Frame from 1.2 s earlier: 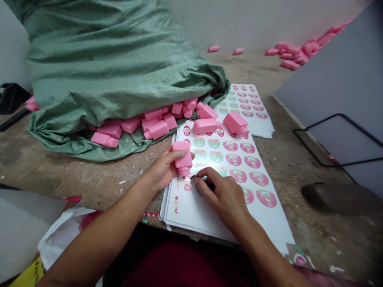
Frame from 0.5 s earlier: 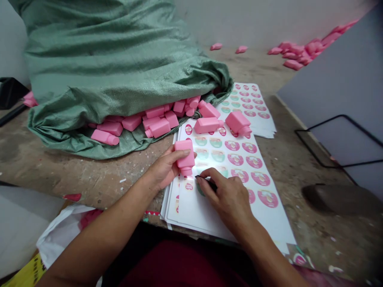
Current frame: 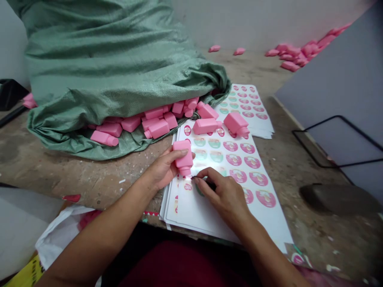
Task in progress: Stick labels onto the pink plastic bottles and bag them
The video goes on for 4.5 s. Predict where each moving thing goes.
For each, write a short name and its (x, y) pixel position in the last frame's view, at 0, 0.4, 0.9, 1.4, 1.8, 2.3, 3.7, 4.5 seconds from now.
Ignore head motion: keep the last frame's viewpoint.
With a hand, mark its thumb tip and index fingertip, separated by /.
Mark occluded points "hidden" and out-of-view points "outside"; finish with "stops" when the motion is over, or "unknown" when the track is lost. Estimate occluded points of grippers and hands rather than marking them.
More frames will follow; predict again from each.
black craft knife: (207, 183) (209, 204) (246, 190) (252, 203) (247, 203) (250, 200) (232, 187) (222, 207)
pink plastic bottle: (183, 157) (182, 155) (191, 168) (216, 208) (214, 209) (212, 210) hidden hidden
pink plastic bottle: (104, 140) (104, 140) (104, 140) (104, 140) (104, 140) (104, 140) (104, 139) (200, 184)
pink and cream label: (188, 184) (187, 187) (225, 194) (221, 208) (219, 208) (213, 206) hidden hidden
left hand: (187, 152)/(188, 146) (186, 150)/(189, 146) (206, 165)/(196, 154) (204, 176)/(213, 176) (211, 183)/(212, 177) (229, 204)/(213, 184) (109, 146)/(114, 137) (196, 193)/(191, 166)
right hand: (197, 178)/(199, 179) (194, 201)/(185, 188) (226, 189)/(228, 184) (234, 200)/(240, 183) (230, 200)/(236, 184) (236, 195)/(235, 182) (237, 189)/(229, 189) (214, 205)/(210, 187)

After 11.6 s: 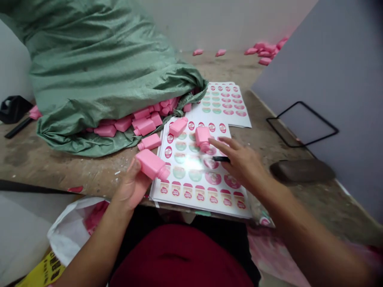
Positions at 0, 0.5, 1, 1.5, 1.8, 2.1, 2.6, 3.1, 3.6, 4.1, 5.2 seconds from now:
black craft knife: (222, 159) (226, 180) (209, 190) (203, 190) (208, 190) (207, 191) (206, 191) (211, 192) (206, 191) (227, 187) (216, 180)
pink plastic bottle: (152, 165) (170, 174) (175, 172) (176, 173) (174, 172) (175, 173) (173, 171) (174, 172) (173, 171) (184, 186) (184, 194)
left hand: (142, 155)/(145, 152) (168, 164)/(174, 162) (179, 168)/(176, 158) (179, 169)/(177, 159) (179, 168)/(177, 158) (179, 169)/(177, 159) (174, 162)/(176, 159) (174, 164)/(174, 157) (173, 164)/(174, 157) (177, 164)/(186, 165) (190, 184)/(184, 172)
right hand: (221, 157)/(208, 142) (218, 178)/(213, 175) (201, 186)/(200, 187) (197, 186)/(197, 189) (201, 186)/(201, 188) (200, 186)/(200, 189) (200, 185)/(200, 188) (195, 186)/(203, 191) (194, 186)/(202, 191) (201, 181)/(211, 189) (203, 177)/(206, 176)

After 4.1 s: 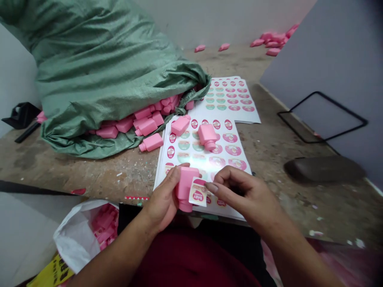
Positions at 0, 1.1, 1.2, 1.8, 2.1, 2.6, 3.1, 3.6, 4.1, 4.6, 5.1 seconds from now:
black craft knife: (235, 189) (222, 181) (216, 178) (215, 194) (216, 196) (223, 193) (269, 172) (223, 191) (214, 188) (210, 189) (218, 187)
pink plastic bottle: (187, 188) (187, 196) (187, 197) (188, 196) (190, 196) (193, 199) (189, 199) (193, 198) (192, 197) (189, 196) (193, 202)
pink and cream label: (198, 192) (188, 193) (189, 193) (191, 193) (194, 193) (198, 198) (253, 175) (200, 199) (196, 197) stops
left hand: (179, 165)/(189, 165) (192, 186)/(187, 173) (193, 187)/(186, 173) (198, 193)/(186, 172) (198, 192)/(188, 171) (189, 182)/(189, 174) (183, 181)/(189, 174) (185, 173)/(190, 172) (180, 174)/(189, 171) (194, 186)/(191, 172) (207, 209)/(191, 175)
right hand: (204, 183)/(217, 191) (208, 179)/(210, 177) (210, 180)/(209, 179) (204, 190)/(198, 188) (200, 194)/(199, 190) (206, 188)/(208, 195) (239, 172)/(244, 181) (203, 191)/(204, 172) (199, 188)/(201, 163) (198, 187)/(197, 166) (198, 186)/(202, 178)

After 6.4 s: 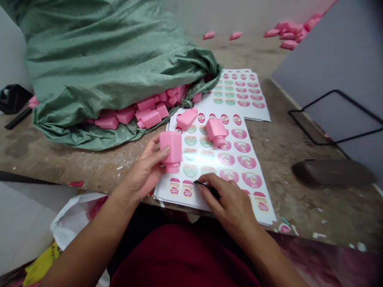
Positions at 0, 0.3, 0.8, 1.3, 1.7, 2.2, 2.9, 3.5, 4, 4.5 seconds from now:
black craft knife: (209, 189) (209, 189) (208, 189) (207, 190) (206, 189) (207, 189) (236, 185) (228, 183) (217, 175) (223, 143)
pink plastic bottle: (171, 151) (179, 165) (179, 165) (179, 166) (179, 166) (177, 164) (189, 179) (193, 186) (192, 189) hidden
pink and cream label: (187, 189) (187, 189) (187, 189) (187, 189) (187, 189) (187, 189) (198, 186) (197, 185) (194, 186) hidden
left hand: (170, 146)/(168, 134) (184, 161)/(181, 149) (184, 162)/(182, 152) (184, 163)/(181, 153) (184, 164)/(181, 153) (175, 155)/(180, 148) (182, 155)/(188, 152) (199, 172)/(195, 158) (210, 197)/(194, 167) unknown
right hand: (203, 185)/(199, 185) (203, 184)/(199, 186) (204, 183)/(200, 186) (202, 183)/(200, 188) (202, 183)/(200, 188) (200, 182)/(199, 186) (207, 177)/(212, 184) (204, 175)/(207, 182) (201, 175)/(207, 166) (218, 141)/(224, 145)

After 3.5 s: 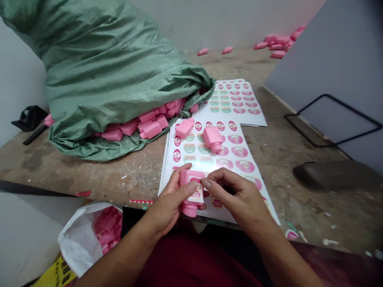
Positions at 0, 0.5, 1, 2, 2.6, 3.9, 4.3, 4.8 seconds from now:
black craft knife: (225, 188) (214, 181) (220, 150) (198, 190) stops
pink plastic bottle: (213, 139) (213, 139) (213, 137) (171, 161) stops
left hand: (196, 178)/(193, 165) (208, 202)/(193, 174) unknown
right hand: (202, 181)/(206, 188) (199, 181)/(205, 173) (215, 148)/(222, 152) (191, 188)/(187, 186) (190, 184)/(189, 189) stops

